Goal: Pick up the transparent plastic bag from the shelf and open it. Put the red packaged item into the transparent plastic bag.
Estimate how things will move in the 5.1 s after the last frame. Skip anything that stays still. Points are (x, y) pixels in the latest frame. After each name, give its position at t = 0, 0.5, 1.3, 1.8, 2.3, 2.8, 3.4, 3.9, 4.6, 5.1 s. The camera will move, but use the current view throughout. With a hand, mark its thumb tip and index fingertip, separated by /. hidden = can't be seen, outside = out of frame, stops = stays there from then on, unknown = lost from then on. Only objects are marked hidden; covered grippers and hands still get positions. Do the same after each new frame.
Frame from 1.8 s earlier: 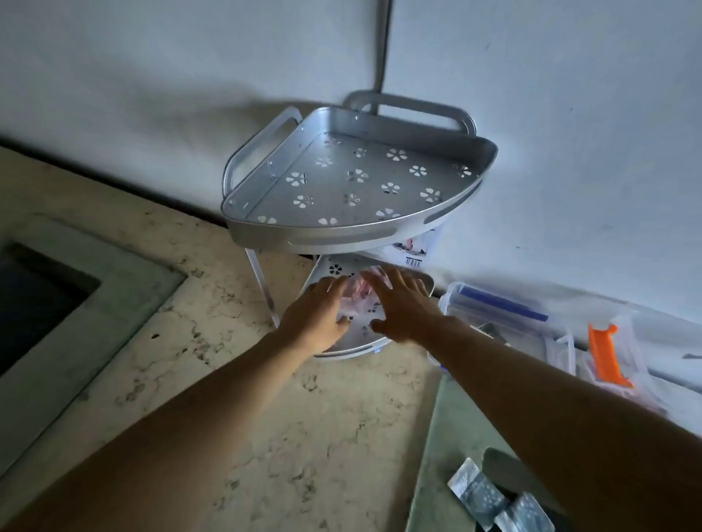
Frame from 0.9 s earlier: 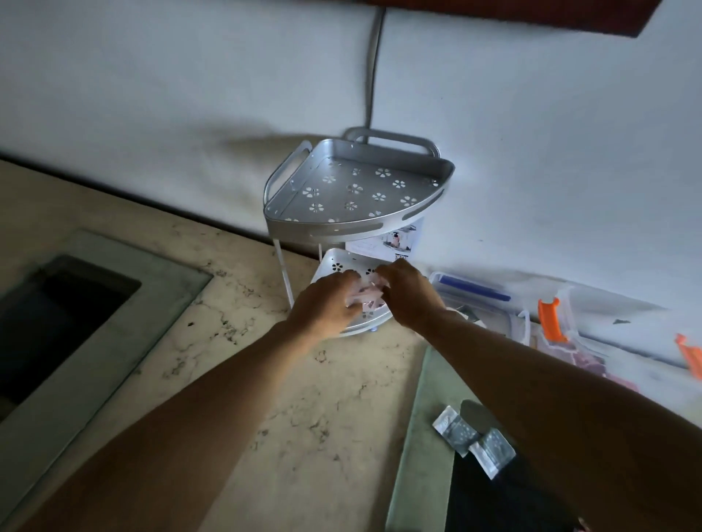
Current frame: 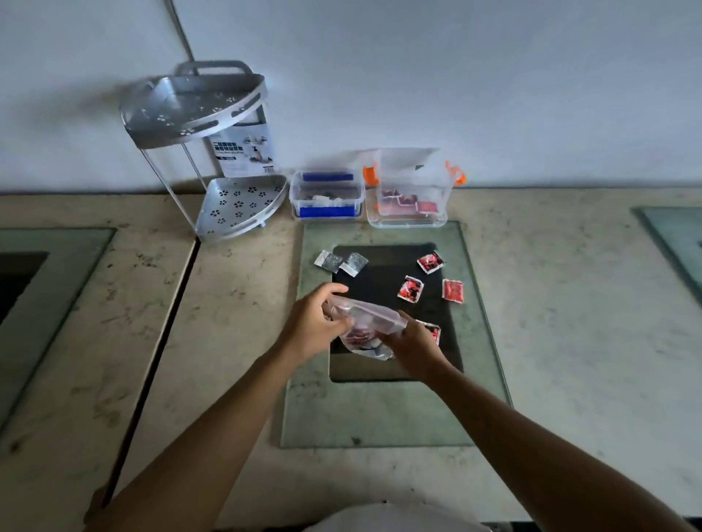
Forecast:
transparent zip plastic bag: (365, 325) (407, 381) (412, 407) (406, 411) (410, 407) (417, 423) (421, 423) (418, 398) (423, 405) (399, 409)
left hand: (350, 323)/(349, 295) (389, 372)/(383, 333) (398, 375)/(406, 368) (393, 374)/(393, 364) (412, 397)/(408, 414) (421, 417)/(410, 436) (410, 410)/(417, 431) (401, 385)/(404, 404) (392, 391)/(394, 412) (390, 411)/(396, 424)
right hand: (379, 327)/(380, 326) (412, 399)/(418, 390) (437, 396)/(434, 404) (409, 408)/(409, 418) (404, 406)/(409, 417) (412, 427)/(420, 431) (415, 412)/(429, 429) (432, 384)/(435, 408) (445, 378)/(462, 386) (433, 430)/(429, 406)

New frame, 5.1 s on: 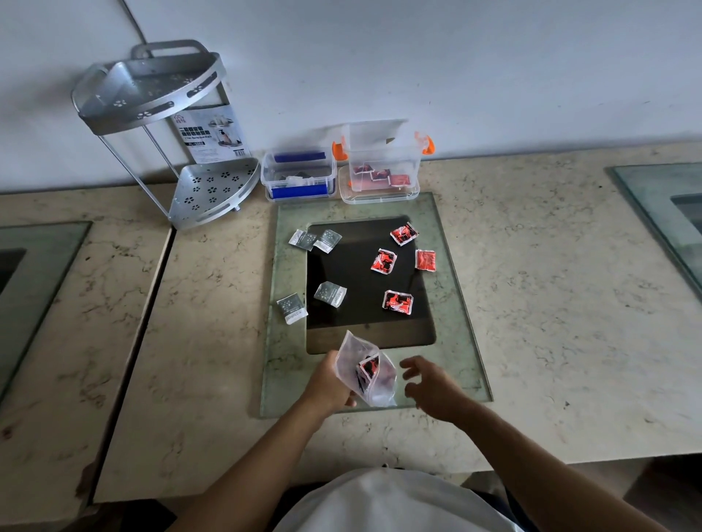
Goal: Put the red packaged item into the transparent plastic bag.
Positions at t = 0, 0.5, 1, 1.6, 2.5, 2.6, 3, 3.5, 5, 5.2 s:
transparent zip plastic bag: (366, 371) (371, 366) (384, 274) (395, 168) (375, 117) (376, 114) (382, 109) (379, 110) (290, 116) (289, 129)
left hand: (359, 374)/(362, 385) (381, 379)/(381, 370) (384, 295)/(366, 300) (384, 175)/(380, 196) (372, 94)/(364, 102) (373, 91)/(365, 101) (385, 97)/(379, 95) (384, 84)/(377, 88) (289, 94)/(286, 89) (286, 102)/(285, 107)
right hand: (403, 390)/(400, 369) (386, 384)/(388, 367) (396, 300)/(395, 301) (389, 203)/(397, 187) (380, 97)/(389, 113) (382, 94)/(391, 109) (389, 88)/(390, 101) (380, 76)/(380, 97) (289, 88)/(297, 103) (288, 98)/(297, 113)

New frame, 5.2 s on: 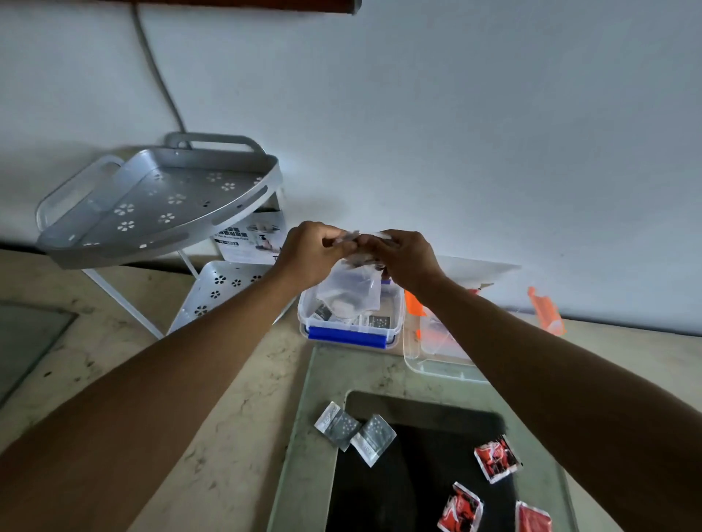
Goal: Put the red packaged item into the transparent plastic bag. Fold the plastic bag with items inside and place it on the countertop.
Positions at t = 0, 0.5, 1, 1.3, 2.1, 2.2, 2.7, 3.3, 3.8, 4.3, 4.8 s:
transparent zip plastic bag: (353, 276) (349, 265) (356, 253) (354, 263) outside outside outside hidden outside outside outside
left hand: (357, 242)/(353, 243) (346, 234)/(343, 234) (341, 213)/(340, 225) (340, 212)/(329, 218) outside outside outside outside outside outside outside
right hand: (361, 236)/(369, 254) (369, 231)/(359, 232) (357, 247)/(377, 208) (370, 271)/(376, 262) outside outside outside outside outside outside outside

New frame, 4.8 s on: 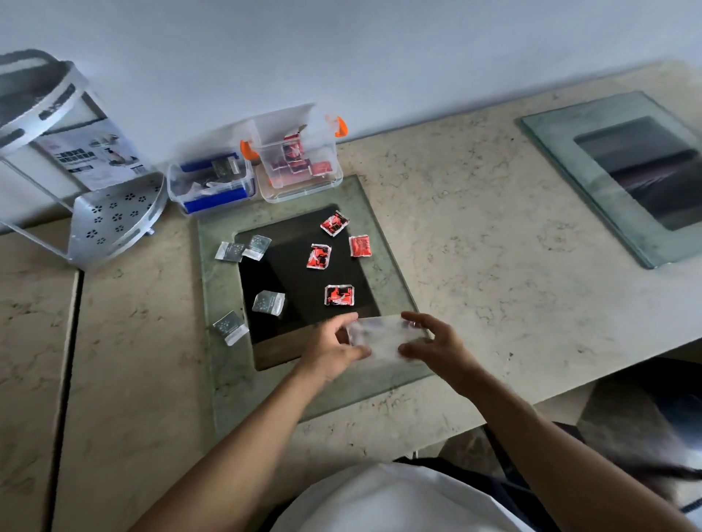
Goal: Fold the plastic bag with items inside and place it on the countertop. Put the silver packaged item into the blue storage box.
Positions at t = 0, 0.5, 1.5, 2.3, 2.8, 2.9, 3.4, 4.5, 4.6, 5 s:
transparent zip plastic bag: (384, 337) (475, 326) (481, 325) (477, 322) hidden hidden hidden hidden hidden hidden
left hand: (376, 352)/(362, 318) (450, 339)/(441, 306) (459, 330)/(444, 299) (299, 286)/(280, 266) (216, 224)/(199, 216) (206, 210)/(189, 202) (182, 194)/(169, 187) (182, 192)/(165, 182) stops
right hand: (405, 353)/(405, 318) (486, 349)/(490, 320) (495, 332)/(500, 306) (325, 285)/(331, 259) (230, 217)/(235, 195) (216, 205)/(222, 186) (196, 185)/(193, 181) (189, 193)/(190, 192) (187, 193)/(189, 194) (189, 187)/(189, 177)

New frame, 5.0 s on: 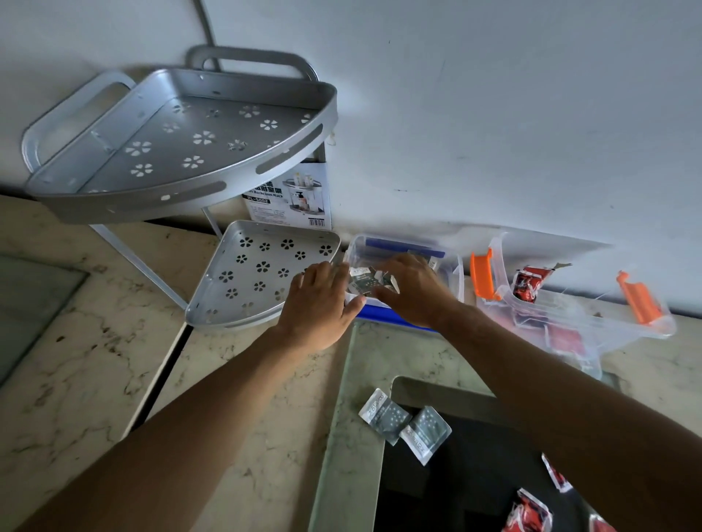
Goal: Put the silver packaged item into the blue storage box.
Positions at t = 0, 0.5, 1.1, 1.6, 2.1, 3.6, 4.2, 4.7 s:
silver foil packet: (384, 416) (384, 416) (384, 416) (384, 416) (385, 416) (378, 298) hidden hidden
silver foil packet: (426, 434) (426, 434) (426, 434) (426, 434) (426, 434) (413, 299) hidden hidden
silver foil packet: outside outside outside outside (371, 477) (380, 308) hidden hidden
silver foil packet: outside outside outside outside (434, 439) (409, 307) (401, 272) hidden
left hand: (362, 297)/(342, 264) (392, 391)/(367, 339) outside outside (361, 486)/(375, 426) (378, 308)/(381, 309) (393, 271)/(378, 257) (397, 291)/(397, 284)
right hand: (374, 291)/(376, 269) (422, 393)/(435, 341) outside/(434, 530) outside (429, 467)/(448, 403) (413, 303)/(409, 300) (415, 269)/(412, 280) (444, 309)/(432, 321)

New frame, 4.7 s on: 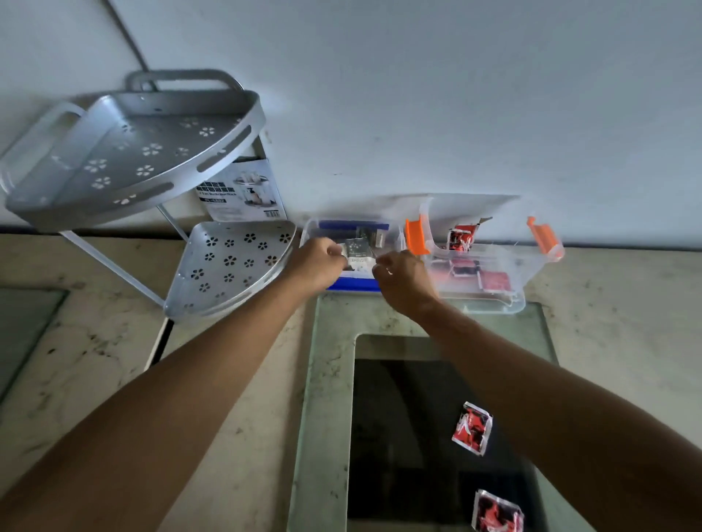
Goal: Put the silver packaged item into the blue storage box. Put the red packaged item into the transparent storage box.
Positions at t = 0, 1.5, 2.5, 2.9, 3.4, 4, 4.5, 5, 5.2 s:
red sauce packet: hidden (508, 382) (531, 439) (496, 415) (524, 255) hidden hidden hidden hidden
red sauce packet: (473, 428) (496, 493) (493, 490) (466, 405) (484, 254) hidden hidden hidden hidden
red sauce packet: hidden (525, 411) (526, 445) (494, 421) (520, 259) (483, 251) hidden hidden hidden
red sauce packet: (497, 513) (497, 513) (492, 507) (464, 415) (481, 265) hidden hidden hidden hidden
left hand: (341, 258)/(343, 253) (494, 498)/(497, 483) (492, 498)/(497, 475) (474, 403)/(476, 405) (502, 271)/(495, 253) (466, 253)/(457, 251) (474, 222)/(471, 232) (455, 171)/(443, 145) (452, 99)/(435, 49)
right hand: (383, 268)/(376, 279) (520, 407)/(518, 364) (523, 449)/(528, 447) (496, 418)/(497, 422) (527, 262)/(521, 254) (474, 230)/(484, 250) (489, 216)/(492, 239) (533, 183)/(541, 147) (601, 98)/(616, 35)

